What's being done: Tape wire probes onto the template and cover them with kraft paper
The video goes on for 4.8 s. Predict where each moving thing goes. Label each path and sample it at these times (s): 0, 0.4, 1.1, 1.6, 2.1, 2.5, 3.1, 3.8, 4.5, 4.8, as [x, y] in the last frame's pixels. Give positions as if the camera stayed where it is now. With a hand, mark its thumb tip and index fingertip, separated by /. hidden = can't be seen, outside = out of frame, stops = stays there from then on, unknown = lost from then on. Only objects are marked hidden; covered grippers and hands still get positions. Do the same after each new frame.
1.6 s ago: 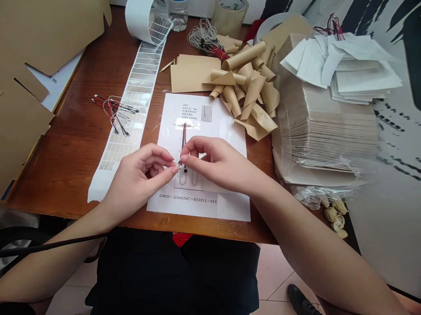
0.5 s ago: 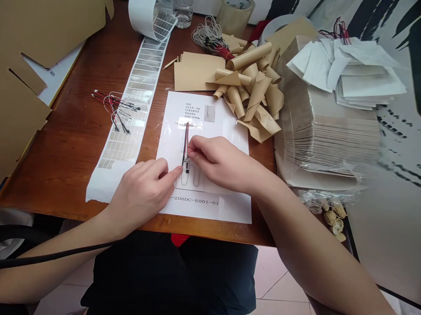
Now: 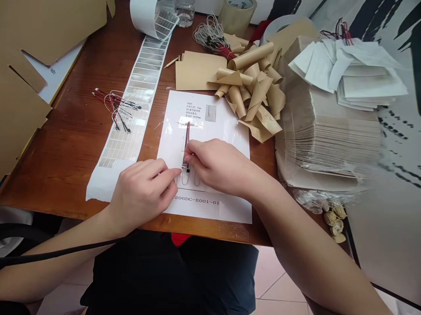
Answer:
right hand: [190, 156]/[192, 163] [189, 158]/[194, 169] [188, 161]/[187, 167] [187, 161]/[187, 166] [186, 159]/[189, 169] [190, 143]/[193, 153] [210, 118]/[213, 125] [196, 167]/[186, 175] [197, 164]/[191, 175] [197, 163]/[191, 174]

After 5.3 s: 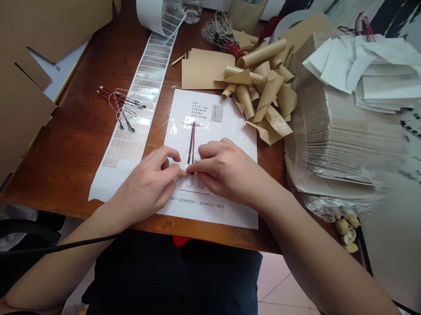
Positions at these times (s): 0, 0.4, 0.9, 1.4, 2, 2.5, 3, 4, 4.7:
white folding adhesive pad: [196, 182] [196, 182] [196, 182] [196, 182] [196, 182] [196, 182] [196, 182] [214, 179] [210, 178]
left hand: [175, 172]/[186, 175] [176, 176]/[186, 175] [174, 179]/[185, 176] [179, 182]/[186, 174] [174, 184]/[180, 183] [176, 178]/[189, 172] [172, 172]/[184, 171] [196, 159]/[203, 148] [195, 140]/[195, 142]
right hand: [200, 168]/[194, 180] [197, 167]/[196, 179] [194, 169]/[191, 179] [202, 172]/[194, 182] [203, 171]/[192, 180] [215, 152]/[198, 156] [248, 123]/[233, 123] [229, 156]/[241, 167] [230, 133]/[223, 143]

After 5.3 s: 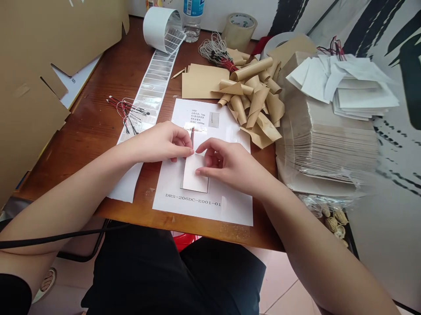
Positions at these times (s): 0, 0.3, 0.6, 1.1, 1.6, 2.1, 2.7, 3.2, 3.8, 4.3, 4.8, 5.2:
white folding adhesive pad: [195, 173] [195, 173] [194, 174] [194, 174] [197, 183] [201, 181] [200, 177] [199, 172] [194, 173] stops
left hand: [192, 155]/[190, 156] [189, 155]/[188, 157] [187, 156]/[187, 158] [188, 156]/[186, 159] [194, 173]/[195, 176] [203, 181]/[208, 172] [201, 181]/[208, 177] [198, 191]/[205, 194] [195, 149]/[202, 134] [186, 177]/[204, 134] [186, 160]/[203, 130] [184, 157]/[200, 127]
right hand: [196, 171]/[197, 157] [189, 185]/[193, 161] [187, 189]/[191, 159] [185, 187]/[192, 159] [198, 177]/[207, 169] [211, 171]/[225, 169] [212, 166]/[220, 165] [211, 159]/[219, 163] [192, 170]/[190, 168] [198, 200]/[185, 181] [184, 183]/[186, 164] [179, 201]/[180, 181]

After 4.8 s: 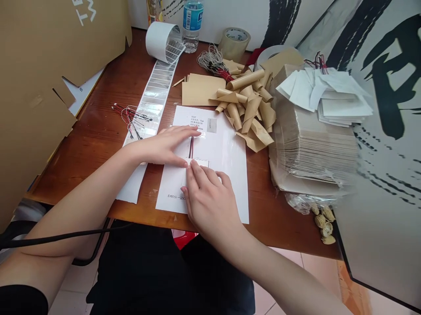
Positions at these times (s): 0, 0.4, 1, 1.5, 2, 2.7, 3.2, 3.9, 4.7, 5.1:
white folding adhesive pad: [199, 165] [199, 165] [199, 165] [199, 165] [199, 165] [199, 165] [199, 165] [197, 177] stops
left hand: [187, 163]/[202, 135] [185, 161]/[199, 132] [198, 164]/[199, 131] [201, 160]/[203, 136] [199, 157]/[206, 135] [198, 136]/[203, 116] [196, 153]/[196, 147] [193, 164]/[194, 159] [195, 161]/[191, 163] [196, 162]/[189, 163]
right hand: [186, 185]/[187, 166] [181, 201]/[182, 182] [196, 188]/[196, 172] [202, 196]/[197, 178] [187, 192]/[187, 173] [182, 204]/[182, 186] [208, 185]/[202, 176] [212, 159]/[198, 161] [201, 159]/[200, 164] [202, 160]/[200, 164]

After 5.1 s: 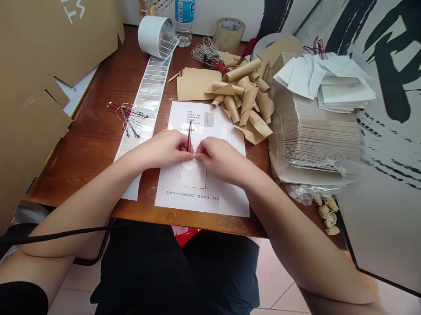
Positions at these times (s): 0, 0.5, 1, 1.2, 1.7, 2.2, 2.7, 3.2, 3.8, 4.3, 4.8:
red and black wire probe: [189, 138] [190, 138] [191, 139] [191, 142] [191, 138] [191, 139] [192, 137] [197, 144] [194, 142] [215, 182] [211, 128]
left hand: [193, 158]/[187, 159] [195, 157]/[186, 160] [193, 158]/[188, 161] [193, 162]/[189, 160] [197, 160]/[182, 164] [194, 161]/[183, 164] [195, 161]/[182, 164] [197, 169]/[184, 172] [186, 179]/[186, 157] [184, 188]/[189, 158] [188, 157]/[185, 166]
right hand: [199, 155]/[198, 159] [199, 154]/[200, 158] [196, 161]/[199, 163] [197, 162]/[199, 165] [196, 158]/[201, 163] [196, 160]/[200, 164] [194, 162]/[201, 163] [199, 171]/[202, 171] [194, 170]/[194, 166] [198, 174]/[192, 184] [191, 162]/[202, 166]

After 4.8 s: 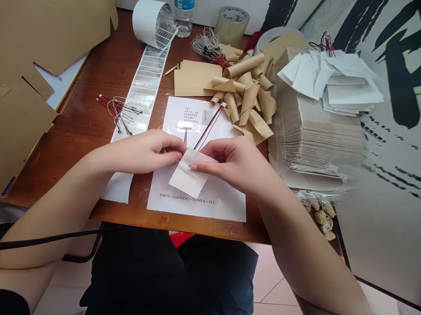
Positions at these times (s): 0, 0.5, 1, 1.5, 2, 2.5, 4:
red and black wire probe: [209, 128] [199, 102] [176, 102] [370, 62] stops
white folding adhesive pad: [191, 172] [193, 147] [193, 143] [354, 54] stops
left hand: [184, 159]/[181, 167] [202, 150]/[196, 149] [200, 124]/[186, 135] [170, 94]/[176, 105] [142, 98]/[143, 92] [137, 113]/[140, 104] [194, 91]/[194, 80]
right hand: [187, 165]/[199, 169] [185, 168]/[189, 154] [186, 161]/[191, 152] [288, 87]/[298, 92] [220, 126]/[222, 133] [227, 127]/[225, 124] [216, 136]/[217, 128]

